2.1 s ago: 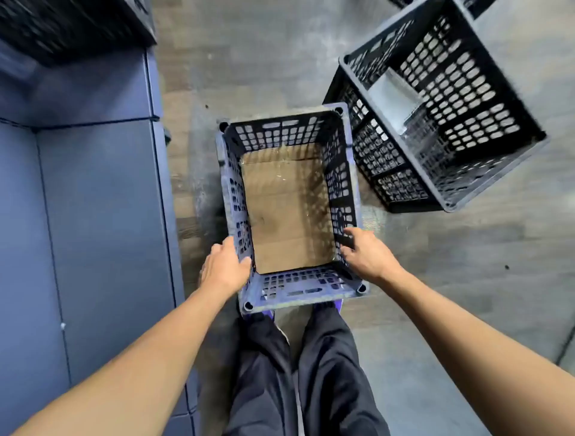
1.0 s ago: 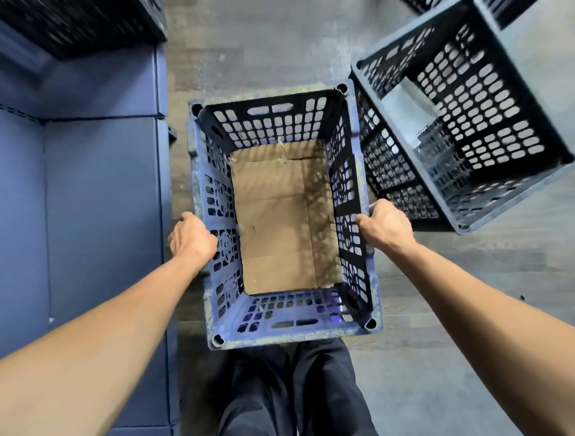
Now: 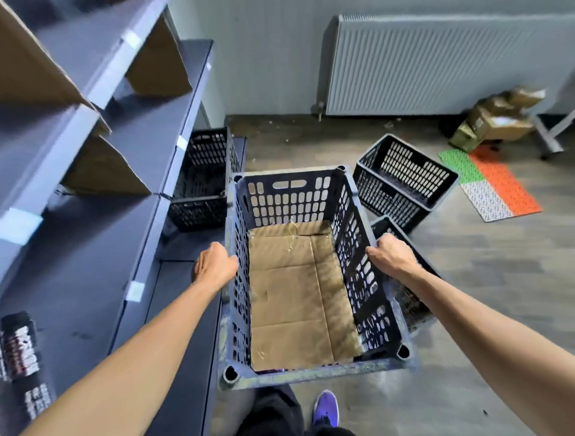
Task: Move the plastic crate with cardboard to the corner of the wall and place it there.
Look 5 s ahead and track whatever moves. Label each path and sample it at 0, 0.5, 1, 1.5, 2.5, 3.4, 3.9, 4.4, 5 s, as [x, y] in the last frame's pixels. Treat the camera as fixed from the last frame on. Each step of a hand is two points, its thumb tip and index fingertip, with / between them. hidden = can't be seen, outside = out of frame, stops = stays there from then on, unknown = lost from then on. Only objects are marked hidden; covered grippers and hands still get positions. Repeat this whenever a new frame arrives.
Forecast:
blue plastic crate lined with cardboard: [301, 283] [288, 226] [303, 167] [313, 133] [284, 80] [298, 41] [283, 35] [277, 28] [280, 28]
left hand: [228, 258]/[222, 261] [217, 193]/[208, 194] [236, 135]/[230, 137] [249, 104]/[244, 107] [234, 55]/[228, 50] [254, 27]/[251, 19] [244, 26]/[242, 21] [238, 22]/[235, 18] [252, 31]/[253, 34]
right hand: [375, 252]/[381, 259] [368, 196]/[371, 201] [371, 136]/[378, 140] [373, 102]/[379, 111] [337, 58]/[342, 66] [340, 25]/[343, 31] [318, 20]/[323, 24] [305, 11]/[309, 13] [292, 11]/[294, 13]

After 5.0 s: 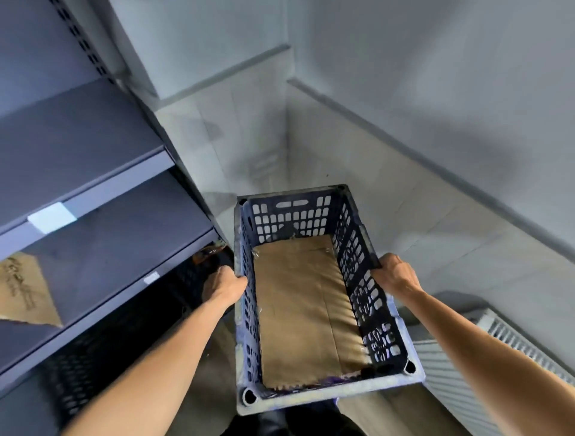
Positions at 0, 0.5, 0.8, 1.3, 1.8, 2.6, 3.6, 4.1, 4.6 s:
blue plastic crate lined with cardboard: [307, 299] [308, 294] [312, 294] [320, 305] [322, 310] [322, 305] [325, 295] stops
left hand: [245, 278]/[236, 289] [254, 292]/[250, 299] [263, 298]/[264, 303] [282, 318]/[285, 325] [295, 325]/[292, 333] [304, 325]/[296, 331] [313, 315]/[302, 314] [318, 321]/[309, 326] [321, 321]/[313, 325]
right hand: [374, 271]/[377, 272] [364, 269]/[367, 270] [361, 274]/[365, 272] [357, 284]/[362, 282] [353, 292]/[355, 289] [355, 293]/[355, 285] [358, 291]/[358, 279] stops

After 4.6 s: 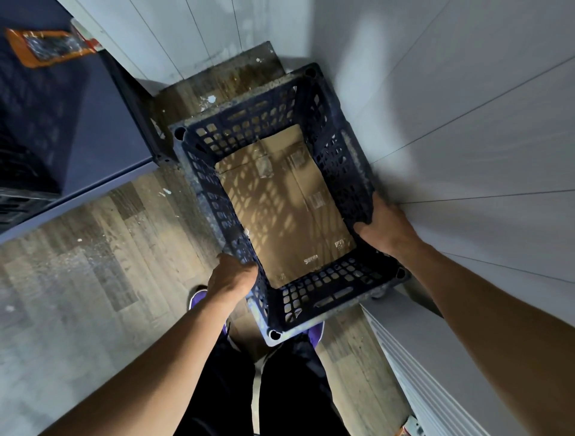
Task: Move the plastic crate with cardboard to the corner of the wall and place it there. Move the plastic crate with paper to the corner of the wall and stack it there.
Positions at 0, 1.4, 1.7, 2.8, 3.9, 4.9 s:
blue plastic crate lined with cardboard: [286, 206] [302, 184] stops

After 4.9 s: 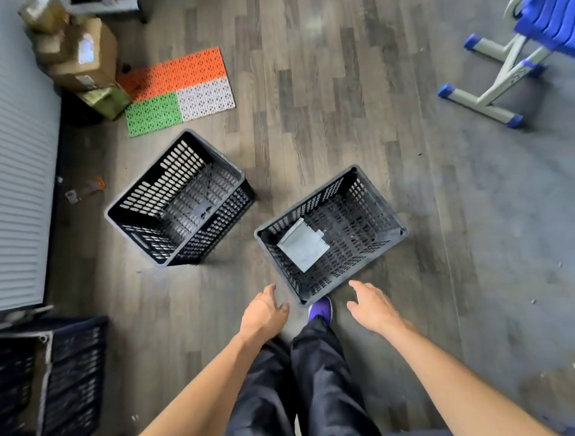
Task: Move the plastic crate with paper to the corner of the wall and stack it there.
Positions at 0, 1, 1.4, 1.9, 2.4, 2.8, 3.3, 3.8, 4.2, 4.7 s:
black plastic crate with white paper: [331, 234] [331, 234] [331, 233] [330, 232] [314, 239] [282, 222] [180, 245] [30, 347] outside outside
left hand: [284, 303]/[270, 285] [287, 273]/[276, 274] [290, 278]/[285, 273] [290, 279]/[288, 273] [279, 300]/[276, 296] [241, 301]/[236, 298] [149, 363]/[141, 362] outside outside outside
right hand: [351, 302]/[352, 281] [343, 280]/[355, 280] [333, 281]/[336, 280] [330, 283]/[339, 279] [328, 294]/[333, 287] [305, 282]/[313, 274] [222, 306]/[232, 292] [86, 398]/[85, 390] outside outside

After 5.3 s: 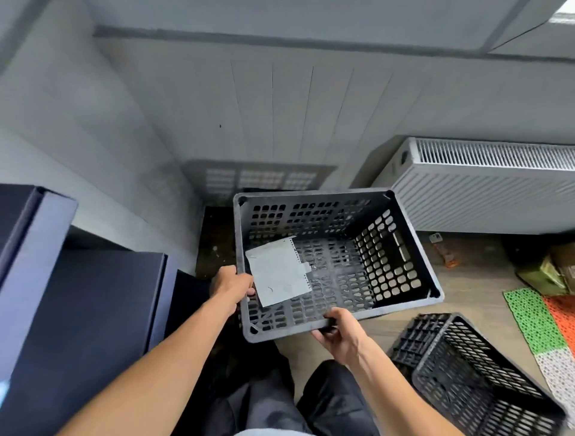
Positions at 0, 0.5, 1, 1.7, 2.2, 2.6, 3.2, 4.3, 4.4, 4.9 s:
black plastic crate with white paper: [328, 263] [310, 239] [301, 224] [299, 223] [300, 211] [299, 206] stops
left hand: [247, 287]/[246, 279] [239, 252]/[224, 242] [235, 236]/[229, 231] [239, 259]/[237, 251] [232, 240]/[233, 232] [232, 232]/[233, 224] [234, 219]/[230, 221] [229, 223]/[229, 220] [229, 224]/[229, 222] [239, 226]/[233, 212]
right hand: [323, 318]/[324, 320] [300, 284]/[299, 284] [288, 265]/[286, 263] [306, 258]/[304, 261] [301, 249]/[301, 247] [300, 236]/[294, 252] [308, 250]/[306, 240] [312, 246]/[312, 244] [312, 247]/[313, 245] [314, 248]/[315, 248]

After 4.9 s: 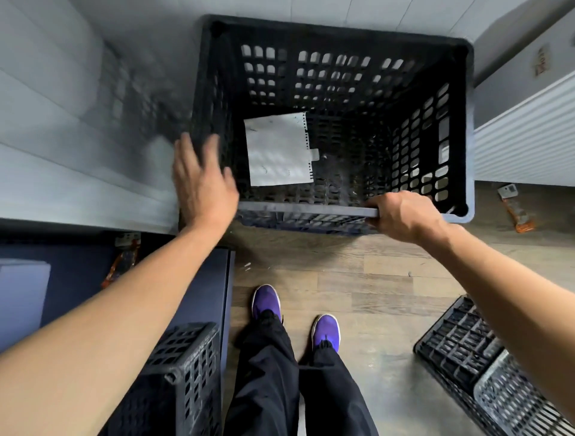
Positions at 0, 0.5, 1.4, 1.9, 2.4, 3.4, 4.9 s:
black plastic crate with white paper: [332, 135] [341, 144] [352, 149] [350, 147] [350, 148] [347, 150] [348, 145]
left hand: [224, 169]/[212, 140] [334, 206]/[327, 203] [334, 214]/[327, 216] [318, 213]/[324, 215] [317, 211]/[325, 209] [334, 216]/[329, 213] [324, 219]/[314, 192]
right hand: [364, 215]/[364, 214] [423, 219]/[419, 212] [401, 232]/[388, 208] [400, 220]/[404, 218] [395, 220]/[399, 215] [391, 225]/[392, 218] [399, 224]/[403, 210]

